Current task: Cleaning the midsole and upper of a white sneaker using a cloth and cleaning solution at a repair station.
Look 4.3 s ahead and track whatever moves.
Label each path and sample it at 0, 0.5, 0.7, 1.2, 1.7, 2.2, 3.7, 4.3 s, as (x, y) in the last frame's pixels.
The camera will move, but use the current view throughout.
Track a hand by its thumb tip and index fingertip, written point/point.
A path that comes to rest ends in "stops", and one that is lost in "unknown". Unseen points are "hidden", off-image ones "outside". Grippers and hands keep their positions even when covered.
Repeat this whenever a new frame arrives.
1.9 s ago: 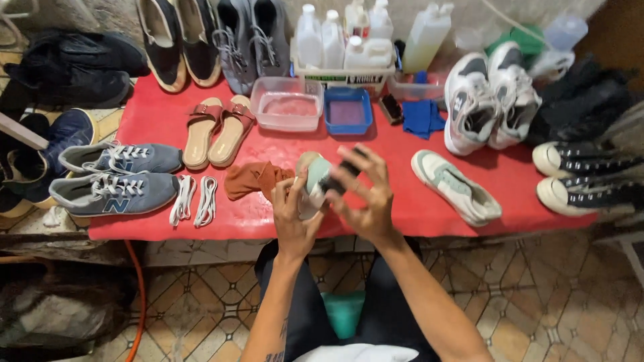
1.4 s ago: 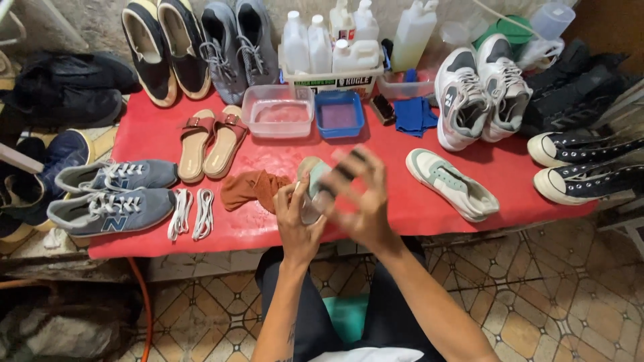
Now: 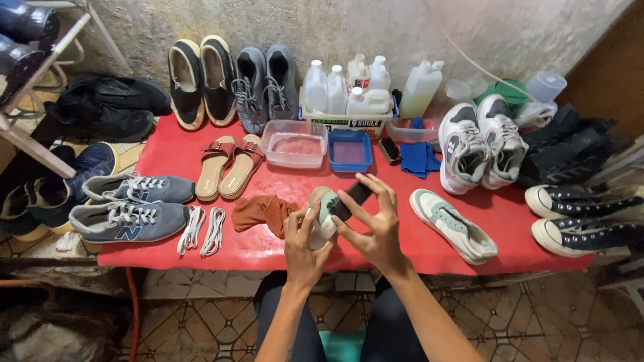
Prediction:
black shoe brush: (350, 200) (336, 216) (338, 217) (346, 201) (346, 205) (339, 219) (353, 205) (348, 199)
left hand: (333, 235)/(318, 200) (326, 236)/(317, 202) (321, 239)/(315, 201) (331, 233)/(315, 201) (331, 236)/(318, 201) (332, 233)/(316, 201) (334, 236)/(317, 200) (328, 238)/(316, 205)
right hand: (334, 216)/(340, 194) (321, 239)/(320, 216) (320, 236)/(329, 207) (328, 214)/(336, 188) (331, 216)/(336, 194) (322, 231)/(328, 210) (349, 211)/(355, 188) (335, 213)/(342, 189)

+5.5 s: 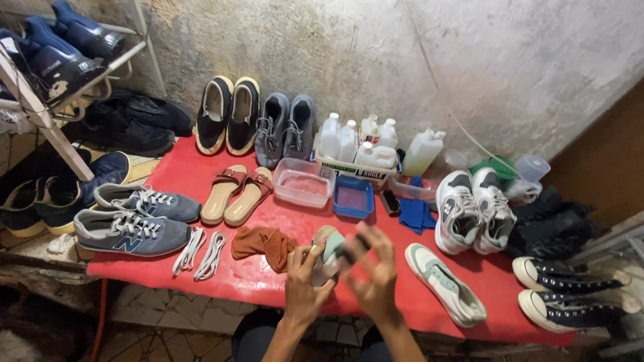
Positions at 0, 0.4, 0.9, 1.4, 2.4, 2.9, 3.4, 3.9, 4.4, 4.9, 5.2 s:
black shoe brush: (351, 252) (361, 242) (352, 248) (345, 260) (356, 246) (362, 246) (359, 249) (351, 249) (339, 264) (350, 256) (349, 256)
right hand: (339, 258)/(349, 236) (348, 251)/(357, 231) (336, 260)/(346, 239) (321, 285)/(331, 259) (352, 252)/(363, 231) (364, 250)/(367, 230) (352, 255)/(360, 234) (334, 261)/(339, 242) (319, 280)/(323, 262) (333, 271)/(337, 253) (338, 265)/(348, 243)

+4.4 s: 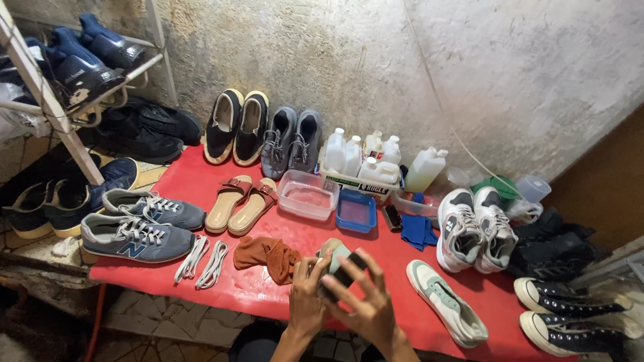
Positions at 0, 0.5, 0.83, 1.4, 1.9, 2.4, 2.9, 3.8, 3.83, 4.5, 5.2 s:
black shoe brush: (343, 277) (354, 269) (353, 269) (365, 258) (363, 256) (346, 269) (362, 261) (355, 268) (352, 269) (369, 283) (375, 278)
left hand: (334, 285)/(332, 253) (341, 289)/(333, 254) (341, 287)/(331, 257) (339, 287)/(328, 257) (337, 287)/(326, 256) (340, 290)/(330, 254) (340, 288)/(332, 255) (339, 288)/(332, 258) (339, 288)/(331, 258) (335, 284)/(320, 254) (276, 253)/(279, 240)
right hand: (322, 293)/(327, 275) (336, 284)/(341, 266) (341, 277)/(352, 256) (355, 266)/(366, 246) (361, 257)/(367, 241) (326, 287)/(334, 266) (345, 274)/(353, 254) (336, 283)/(345, 262) (338, 280)/(347, 260) (356, 281)/(375, 259) (323, 290)/(337, 253)

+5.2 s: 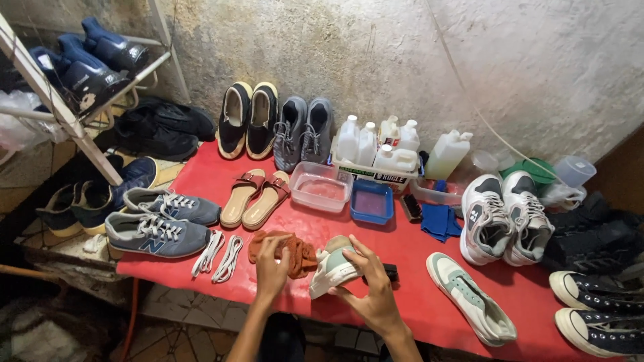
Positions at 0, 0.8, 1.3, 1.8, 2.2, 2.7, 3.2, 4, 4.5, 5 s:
white and mint-green sneaker: (335, 267) (340, 259) (349, 254) (344, 255) (342, 257) (344, 258) (333, 252) (341, 257) (335, 263) (338, 264)
orange cloth: (283, 252) (284, 247) (320, 248) (310, 258) (303, 265) (321, 249) (317, 284) (321, 247) (305, 238) (311, 241)
left hand: (287, 248)/(290, 235) (286, 243)/(281, 235) (328, 277)/(330, 261) (308, 291)/(317, 278) (301, 276)/(296, 258) (327, 274)/(342, 263) (318, 309)/(330, 303) (338, 270)/(345, 259) (319, 243)/(318, 234) (315, 260)/(316, 257)
right hand: (329, 290)/(343, 251) (327, 271)/(354, 239) (339, 264)/(356, 232) (339, 261)/(360, 230) (334, 270)/(354, 232) (352, 261)/(348, 229) (349, 257)/(342, 232) (343, 260)/(345, 233) (346, 271)/(335, 246) (349, 273)/(340, 248)

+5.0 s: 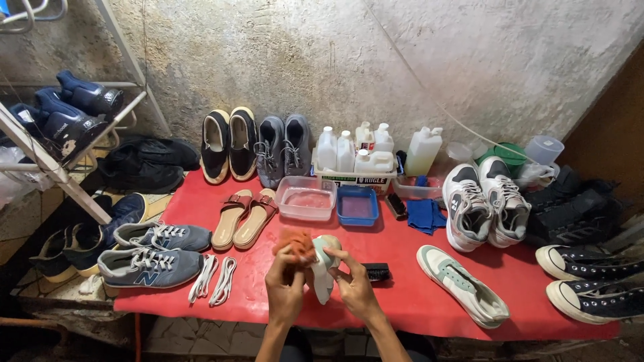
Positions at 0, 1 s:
orange cloth: (295, 249) (309, 256)
left hand: (301, 267)/(301, 264) (316, 280)/(322, 272)

